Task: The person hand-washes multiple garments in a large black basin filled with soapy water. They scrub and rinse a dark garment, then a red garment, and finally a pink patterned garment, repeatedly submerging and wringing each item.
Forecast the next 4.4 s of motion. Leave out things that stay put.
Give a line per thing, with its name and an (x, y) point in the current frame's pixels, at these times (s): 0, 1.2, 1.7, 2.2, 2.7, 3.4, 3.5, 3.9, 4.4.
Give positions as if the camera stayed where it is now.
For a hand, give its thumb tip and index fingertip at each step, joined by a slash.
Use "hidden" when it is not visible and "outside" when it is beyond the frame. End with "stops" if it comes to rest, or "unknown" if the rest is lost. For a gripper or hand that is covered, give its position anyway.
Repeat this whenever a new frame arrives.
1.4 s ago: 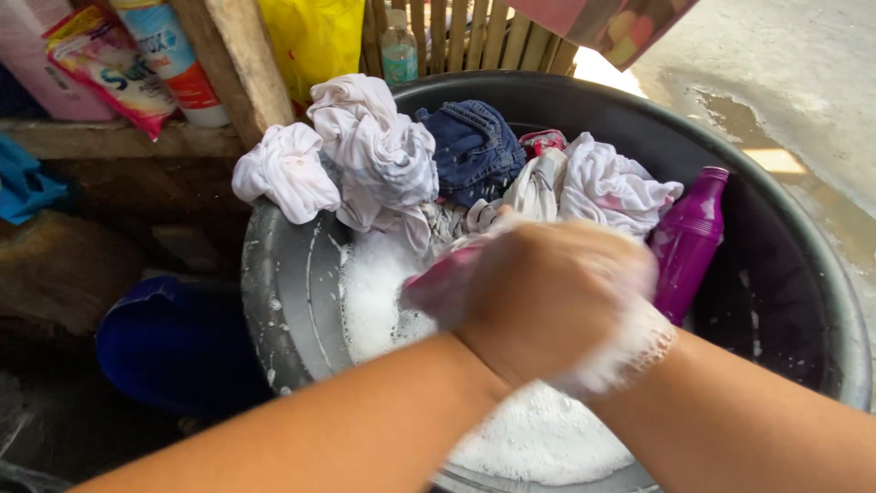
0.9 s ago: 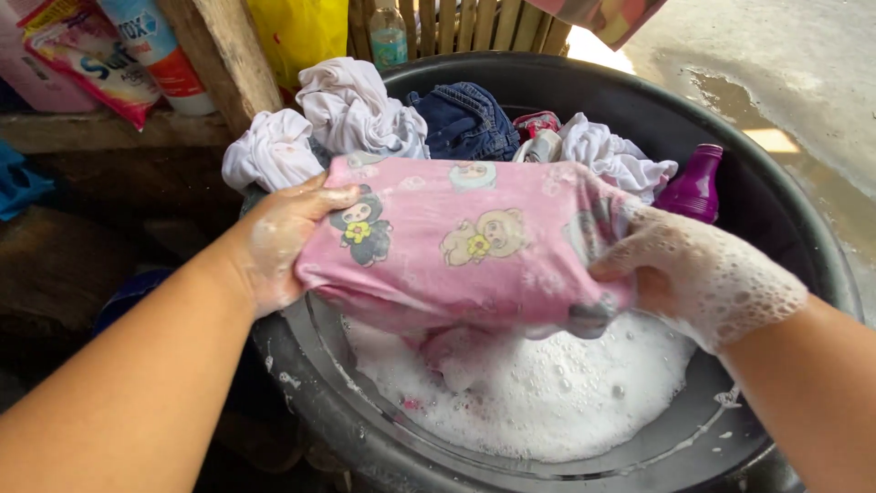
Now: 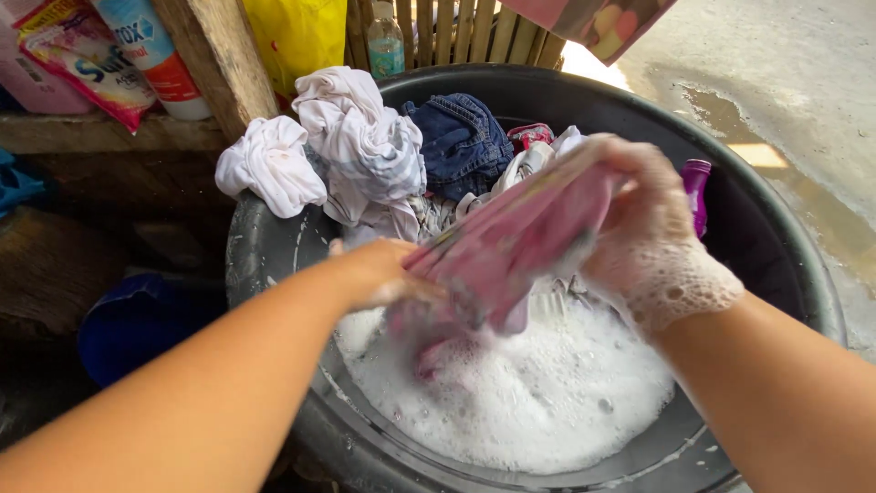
pink cartoon-print garment: (504, 244) (493, 288) (512, 251) (468, 282) (473, 263) (506, 318) (505, 290) (460, 287) (468, 320)
left hand: (447, 304)/(447, 278) (446, 274)/(428, 233) (535, 166)/(547, 179) (529, 223)/(528, 230) (275, 173)/(295, 179) (455, 304)/(461, 261) (454, 306)/(456, 285) (603, 226)/(586, 254) (496, 204)/(482, 231)
right hand: (582, 140)/(562, 145) (584, 233)/(521, 265) (490, 225)/(479, 234) (458, 239)/(459, 252) (601, 277)/(610, 255) (506, 283)/(483, 292) (544, 209)/(522, 209) (506, 229)/(494, 240) (481, 195)/(469, 211)

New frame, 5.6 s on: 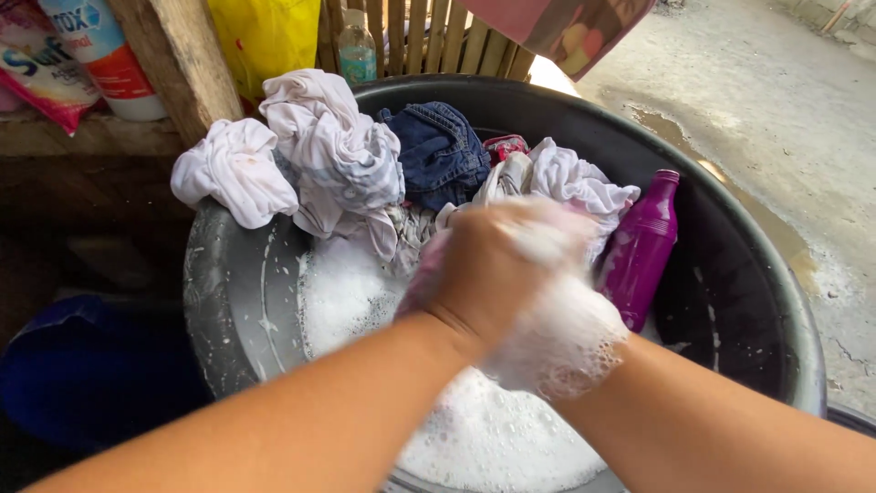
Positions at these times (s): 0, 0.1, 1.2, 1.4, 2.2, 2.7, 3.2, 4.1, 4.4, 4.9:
pink cartoon-print garment: (428, 274) (452, 328) (440, 233) (442, 281) (468, 265) (457, 376) (460, 298) (430, 391) (448, 284) (484, 206)
left hand: (562, 224)/(553, 209) (511, 193)/(505, 184) (428, 205)/(444, 217) (613, 238)/(619, 253) (453, 193)/(471, 200) (524, 212)/(520, 225) (434, 165)/(419, 214) (509, 208)/(514, 206) (394, 147)/(402, 193) (410, 173)/(414, 185)
right hand: (470, 239)/(459, 246) (459, 238)/(447, 244) (547, 157)/(514, 154) (453, 255)/(458, 248) (505, 118)/(452, 150) (445, 264)/(456, 264) (474, 190)/(480, 224) (451, 199)/(455, 192) (438, 213)/(442, 199) (640, 105)/(609, 114)

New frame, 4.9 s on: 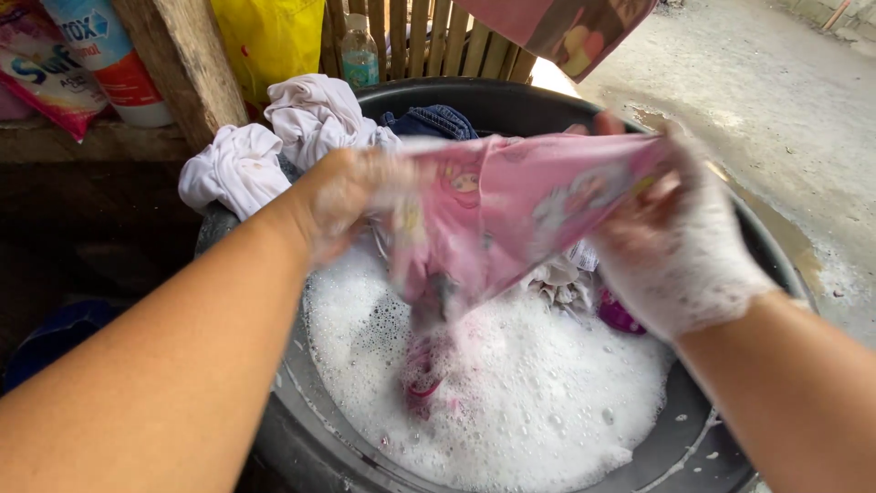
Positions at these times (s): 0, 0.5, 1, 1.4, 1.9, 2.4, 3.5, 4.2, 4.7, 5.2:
pink cartoon-print garment: (500, 212) (452, 321) (476, 274) (491, 246) (436, 269) (465, 325) (437, 271) (486, 272) (418, 269) (477, 350)
left hand: (426, 179)/(429, 191) (466, 209)/(454, 215) (502, 228)/(491, 233) (503, 114)/(519, 142) (563, 220)/(571, 226) (488, 198)/(470, 232) (557, 210)/(559, 218) (480, 241)/(485, 227) (647, 205)/(594, 252) (501, 230)/(488, 269)
right hand: (657, 112)/(625, 121) (457, 205)/(440, 218) (493, 219)/(474, 195) (519, 179)/(513, 193) (432, 252)/(445, 236) (488, 297)/(472, 269) (439, 231)/(436, 227) (538, 121)/(505, 138) (484, 203)/(475, 207) (480, 292)/(482, 284)

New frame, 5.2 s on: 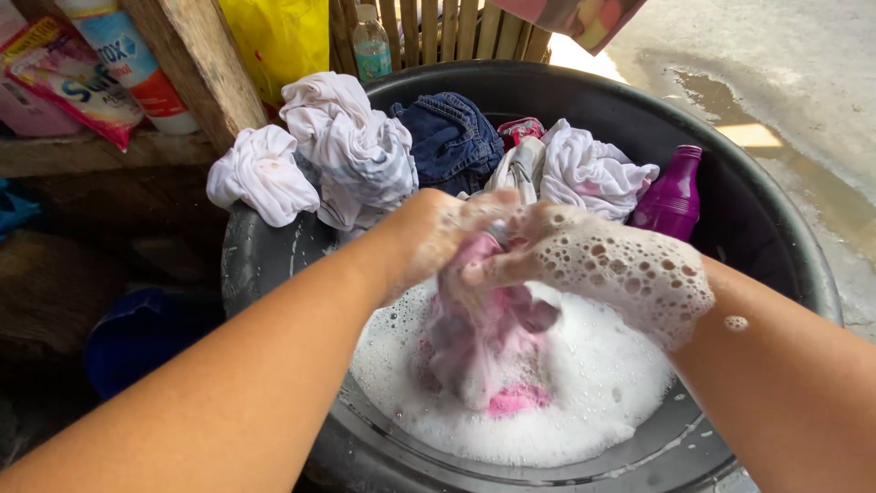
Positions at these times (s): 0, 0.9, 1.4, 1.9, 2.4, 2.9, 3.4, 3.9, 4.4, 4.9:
pink cartoon-print garment: (482, 322) (511, 312) (565, 227) (518, 278) (542, 292) (554, 264) (506, 290) (533, 290) (534, 271) (490, 295)
left hand: (500, 205)/(493, 244) (479, 171)/(466, 201) (533, 286)/(518, 268) (677, 189)/(660, 170) (532, 207)/(511, 218) (506, 311)/(505, 298) (711, 241)/(707, 242) (461, 222)/(441, 212) (559, 154)/(558, 189) (595, 190)/(569, 206)
right hand: (483, 266)/(487, 259) (505, 214)/(478, 263) (650, 98)/(625, 109) (579, 200)/(578, 207) (583, 192)/(571, 221) (602, 135)/(576, 153) (557, 224)/(527, 250) (606, 162)/(557, 205) (602, 190)/(565, 178) (560, 213)/(518, 241)

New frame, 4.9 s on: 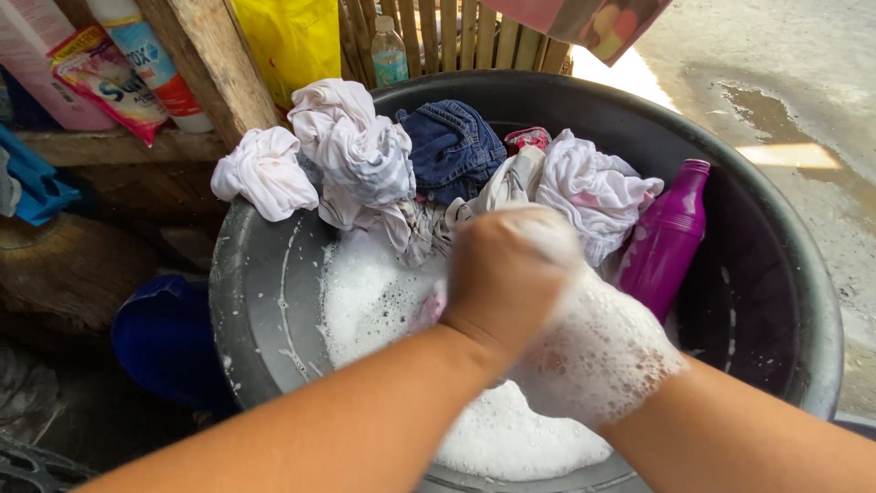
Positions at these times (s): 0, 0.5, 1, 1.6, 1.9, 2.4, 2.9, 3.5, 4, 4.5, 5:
pink cartoon-print garment: (433, 308) (497, 280) (482, 244) (442, 317) (494, 278) (490, 253) (472, 266) (481, 306) (480, 274) (463, 279) (469, 365)
left hand: (533, 209)/(511, 224) (412, 201)/(393, 208) (436, 179)/(468, 189) (584, 246)/(580, 257) (464, 189)/(457, 209) (459, 325)/(460, 304) (666, 229)/(672, 220) (451, 237)/(452, 239) (385, 204)/(372, 209) (424, 219)/(480, 226) (489, 205)/(481, 204)
right hand: (503, 230)/(472, 256) (576, 189)/(521, 221) (588, 162)/(518, 201) (481, 229)/(453, 275) (519, 165)/(468, 221) (522, 146)/(491, 175) (516, 216)/(484, 240) (550, 206)/(492, 207) (598, 201)/(540, 219) (596, 132)/(547, 141) (457, 294)/(439, 301)

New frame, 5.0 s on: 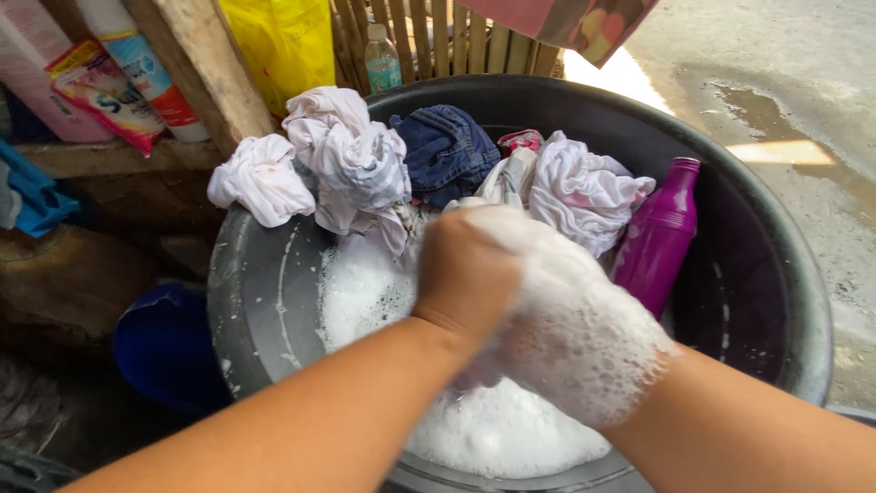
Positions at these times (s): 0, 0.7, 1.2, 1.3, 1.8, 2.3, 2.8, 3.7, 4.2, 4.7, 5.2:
pink cartoon-print garment: (479, 367) (539, 339) (461, 290) (439, 290) (493, 349) (446, 280) (445, 316) (505, 259) (494, 314) (509, 261) (449, 298)
left hand: (498, 209)/(491, 208) (490, 345)/(496, 295) (601, 192)/(593, 227) (568, 209)/(562, 223) (523, 262)/(519, 267) (624, 193)/(601, 217) (601, 260)/(599, 274) (479, 161)/(497, 175) (459, 221)/(451, 239) (462, 297)/(458, 287) (618, 239)/(622, 241)
right hand: (468, 297)/(450, 303) (514, 280)/(538, 248) (484, 282)/(477, 298) (476, 283)/(466, 302) (534, 308)/(496, 260) (475, 302)/(461, 295) (453, 331)/(459, 302) (565, 207)/(544, 207) (508, 312)/(488, 286) (643, 214)/(627, 173) (474, 276)/(473, 274)

